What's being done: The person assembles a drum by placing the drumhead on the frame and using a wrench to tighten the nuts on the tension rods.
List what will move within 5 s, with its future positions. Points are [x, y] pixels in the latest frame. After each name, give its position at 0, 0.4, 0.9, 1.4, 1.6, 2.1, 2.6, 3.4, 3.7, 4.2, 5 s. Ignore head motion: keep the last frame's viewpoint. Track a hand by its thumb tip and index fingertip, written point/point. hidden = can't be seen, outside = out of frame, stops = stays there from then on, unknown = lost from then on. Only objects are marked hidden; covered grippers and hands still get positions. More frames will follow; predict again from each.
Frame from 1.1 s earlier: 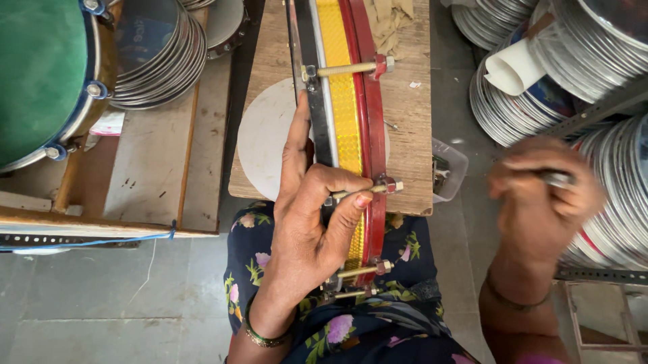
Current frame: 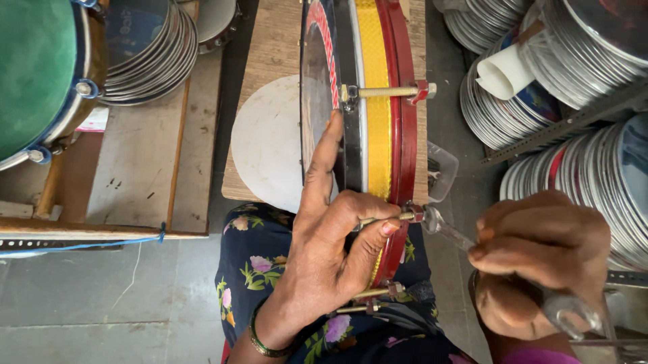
red and yellow drum: [364, 147] [365, 149] [363, 151] [355, 138] [342, 132] [345, 149] [324, 134] [325, 126] [346, 142] [338, 130] [336, 129]
silver wrench: [496, 263] [487, 254] [434, 174] [392, 212] [410, 225] [414, 156] [413, 240] [405, 217] [484, 228] [389, 164] [459, 138]
left hand: [393, 221]/[386, 213] [402, 228]/[395, 217] [397, 234]/[387, 217] [376, 191]/[364, 184] [368, 183]/[355, 176] [375, 221]/[362, 208] [356, 188]/[342, 184] [351, 174]/[338, 170] [376, 204]/[362, 196] [357, 184]/[345, 176] [361, 185]/[345, 170]
right hand: [479, 268]/[490, 274] [486, 275]/[502, 277] [425, 121]/[413, 116] [395, 231]/[379, 220] [419, 272]/[423, 231] [427, 66]/[435, 45] [439, 274]/[442, 261] [415, 249]/[437, 232] [543, 198]/[621, 228] [393, 143]/[393, 135] [522, 48]/[532, 38]

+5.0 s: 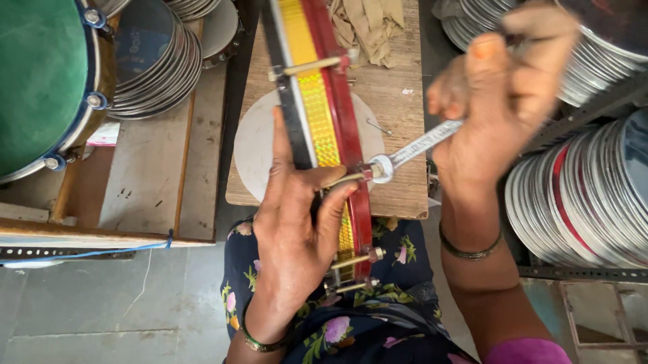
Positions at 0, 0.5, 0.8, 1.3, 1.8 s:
red and yellow drum: [323, 131] [308, 135] [323, 136] [299, 147] [295, 135]
silver wrench: [440, 133] [411, 144] [390, 145] [363, 147] [363, 147]
left hand: [350, 183]/[333, 169] [342, 183]/[324, 173] [350, 186]/[333, 174] [325, 188]/[303, 180] [308, 181]/[285, 183]
right hand: [492, 45]/[503, 35] [516, 78]/[419, 75] [483, 80]/[430, 105] [399, 186]/[412, 170] [403, 212]/[404, 195]

